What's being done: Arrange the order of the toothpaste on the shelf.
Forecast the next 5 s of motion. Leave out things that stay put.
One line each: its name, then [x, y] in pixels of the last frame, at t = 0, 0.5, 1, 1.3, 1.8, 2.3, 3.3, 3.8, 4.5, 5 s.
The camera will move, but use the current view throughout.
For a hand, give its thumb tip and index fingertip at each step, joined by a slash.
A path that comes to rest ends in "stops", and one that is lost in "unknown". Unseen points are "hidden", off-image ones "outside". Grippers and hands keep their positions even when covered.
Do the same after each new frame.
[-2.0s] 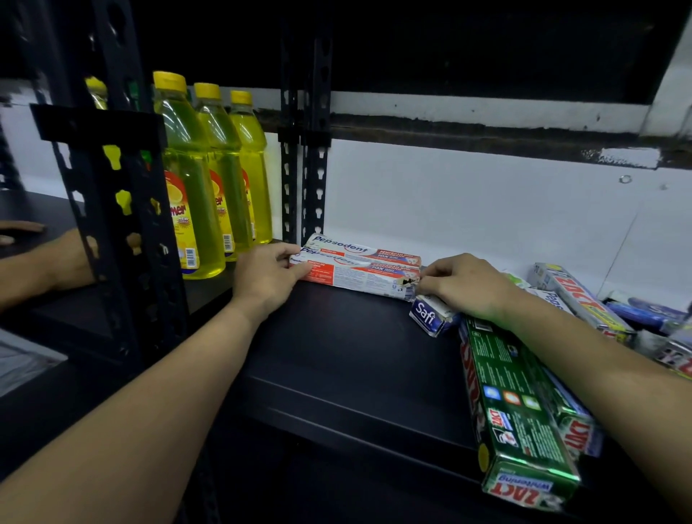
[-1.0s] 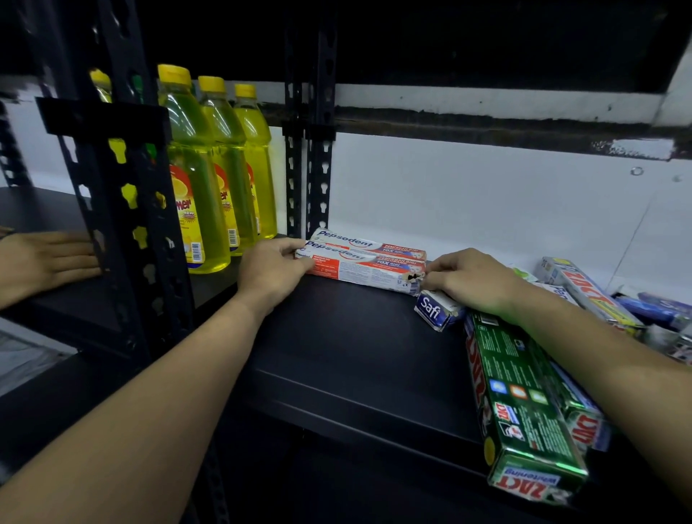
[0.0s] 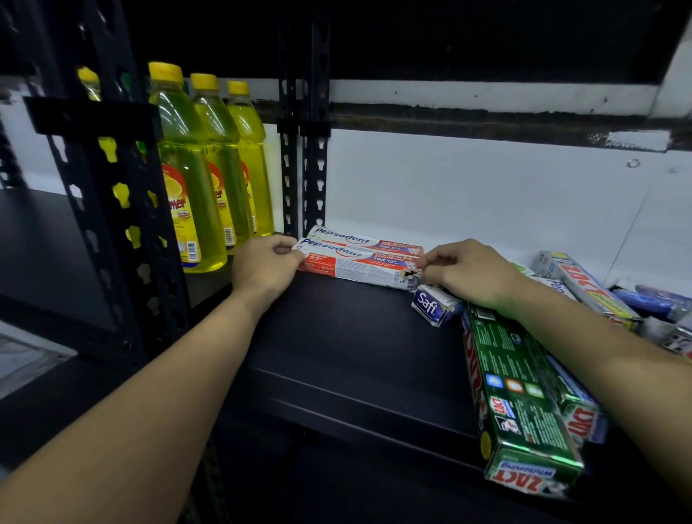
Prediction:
red, white and light blue Pepsodent toothpaste box: [556, 288] [556, 288] [556, 288] [556, 288] [556, 288] [556, 288] [567, 329] [592, 311] [584, 177] [354, 334]
green Zact Whitening toothpaste box: [516, 390] [516, 390] [516, 390] [516, 390] [516, 390] [516, 390] [516, 390] [516, 390] [516, 390] [522, 375]
left hand: [300, 250]/[294, 239] [301, 252]/[294, 238] [301, 250]/[293, 236] [303, 250]/[297, 239] [302, 249]/[298, 241] [381, 275]/[365, 246] [661, 418]/[641, 376] outside outside [434, 410]/[407, 381]
right hand: [417, 275]/[414, 269] [417, 274]/[414, 269] [417, 275]/[414, 268] [416, 275]/[414, 269] [416, 271]/[417, 264] [601, 267]/[583, 241] outside outside outside [517, 463]/[509, 392]

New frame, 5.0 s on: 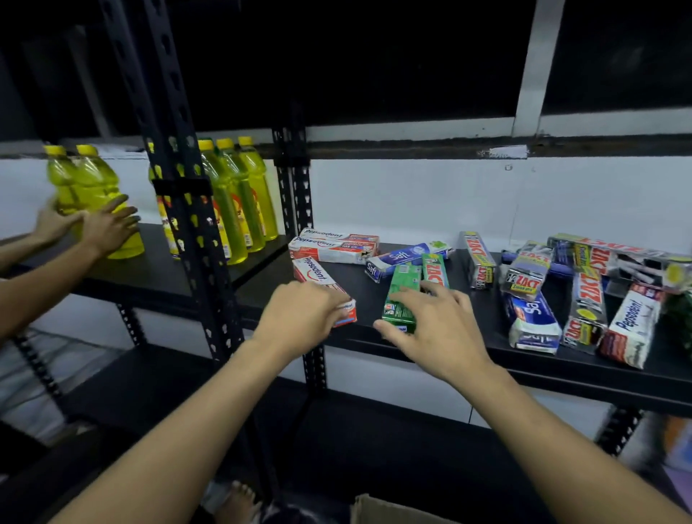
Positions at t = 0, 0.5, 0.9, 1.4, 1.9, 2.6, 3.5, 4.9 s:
red, white and light blue Pepsodent toothpaste box: [322, 286] [338, 287] [341, 287] [334, 282] [326, 276] [327, 263] stops
blue Safi toothpaste box: [408, 258] [408, 258] [404, 258] [402, 272] [401, 255] stops
green Zact Whitening toothpaste box: [402, 294] [443, 283] [449, 285] stops
green Zact Whitening toothpaste box: [436, 277] [467, 271] stops
left hand: [349, 306]/[341, 299] [345, 274]/[334, 255] [311, 262]/[298, 252] [301, 259]/[285, 251] [299, 255]/[279, 251] [299, 256]/[281, 249] [289, 254]/[279, 246] [288, 254]/[278, 245]
right hand: [379, 320]/[390, 300] [444, 305]/[450, 295] [385, 263]/[381, 252] [379, 265]/[378, 269] [359, 270]/[376, 280] [361, 264]/[369, 263] [362, 263]/[367, 256] [360, 266]/[360, 254]

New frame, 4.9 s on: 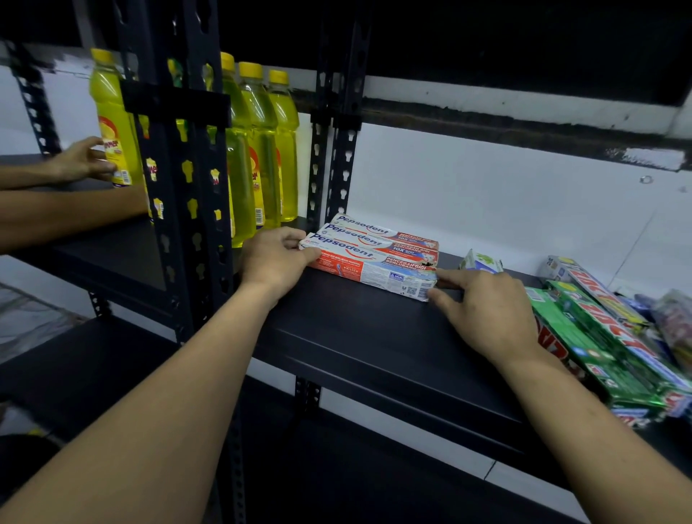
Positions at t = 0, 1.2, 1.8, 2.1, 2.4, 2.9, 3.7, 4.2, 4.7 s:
red and white Pepsodent toothpaste box: outside outside outside outside outside outside outside outside [440, 338]
left hand: [318, 248]/[304, 232] [319, 246]/[306, 231] [355, 264]/[344, 240] [564, 311]/[534, 269] outside outside outside outside [418, 418]/[409, 354]
right hand: [430, 286]/[428, 267] [430, 285]/[433, 268] [491, 302]/[493, 282] [674, 321]/[676, 273] outside outside outside outside [531, 392]/[519, 328]

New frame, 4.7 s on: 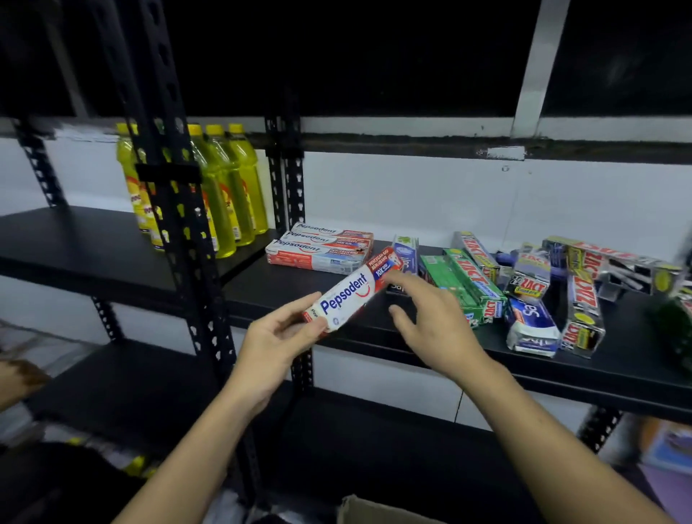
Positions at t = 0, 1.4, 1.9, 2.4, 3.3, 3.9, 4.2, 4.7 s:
red and white Pepsodent toothpaste box: [353, 292] [313, 269] stops
left hand: [323, 325]/[321, 296] [268, 261]/[261, 244] [270, 259]/[258, 249] [268, 260]/[255, 245] [273, 259]/[255, 247] stops
right hand: [394, 308]/[385, 274] [343, 284]/[360, 250] [345, 281]/[358, 267] [345, 282]/[357, 269] [345, 280]/[360, 265] [346, 279]/[357, 273] [346, 279]/[357, 272] [351, 274]/[359, 267]

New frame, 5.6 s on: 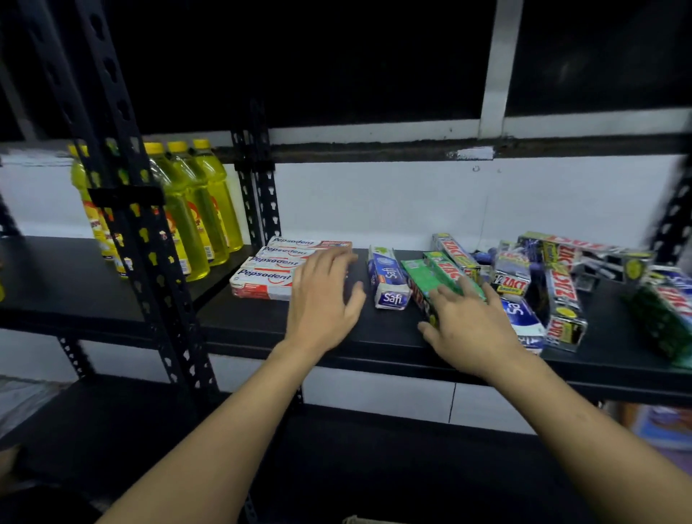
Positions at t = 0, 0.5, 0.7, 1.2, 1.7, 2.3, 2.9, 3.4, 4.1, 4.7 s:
blue Safi toothpaste box: [387, 277] [387, 277] [387, 277] [387, 277] [387, 277] [387, 277] [387, 277] [390, 280] [382, 305] [401, 276]
green Zact Whitening toothpaste box: [428, 286] [459, 306] [498, 275] [627, 299] [624, 304] [662, 339] [651, 357] stops
green Zact Whitening toothpaste box: [454, 274] [454, 274] [454, 274] [455, 279] [477, 239] [621, 294] stops
left hand: [358, 282]/[352, 258] [432, 274]/[429, 261] [423, 267]/[425, 255] [493, 304]/[470, 272] [490, 236]/[486, 212] [657, 335]/[658, 299] [520, 283]/[516, 264] [411, 309]/[390, 302] [327, 288]/[329, 278] [301, 279]/[291, 268]
right hand: [417, 318]/[430, 288] [468, 320]/[472, 305] [535, 275]/[525, 264] [650, 317]/[652, 311] [622, 331]/[645, 329] [644, 365]/outside [645, 333]/[679, 284] [453, 323]/[448, 289] [396, 307]/[376, 285] [401, 284]/[397, 269]

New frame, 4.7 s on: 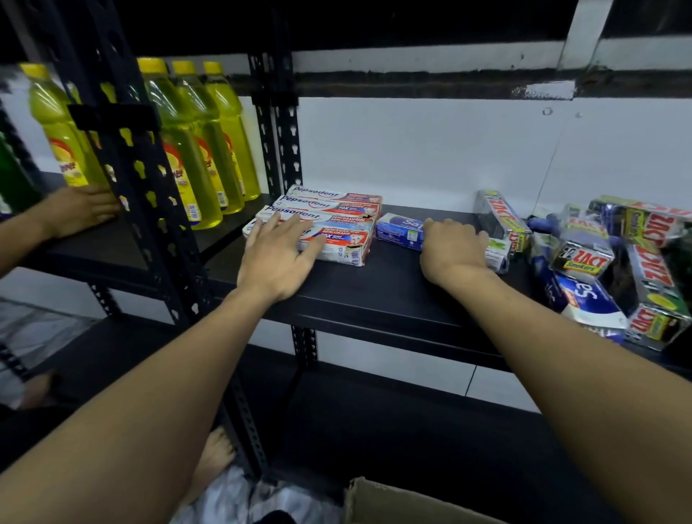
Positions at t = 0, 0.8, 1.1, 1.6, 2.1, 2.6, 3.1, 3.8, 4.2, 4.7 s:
blue Safi toothpaste box: [438, 240] [439, 241] [439, 241] [439, 241] [439, 229] [438, 218] [439, 212] stops
silver and yellow Zact Smokers toothpaste box: [503, 220] [505, 212] [579, 180] [611, 207] [603, 207] stops
right hand: [437, 249]/[434, 231] [501, 196]/[515, 192] [585, 156]/[592, 157] [581, 194]/[579, 176] [470, 240]/[466, 231] [424, 222]/[449, 209] [424, 216]/[452, 204] [429, 212]/[435, 202] [436, 210]/[434, 213] [432, 211]/[437, 207]

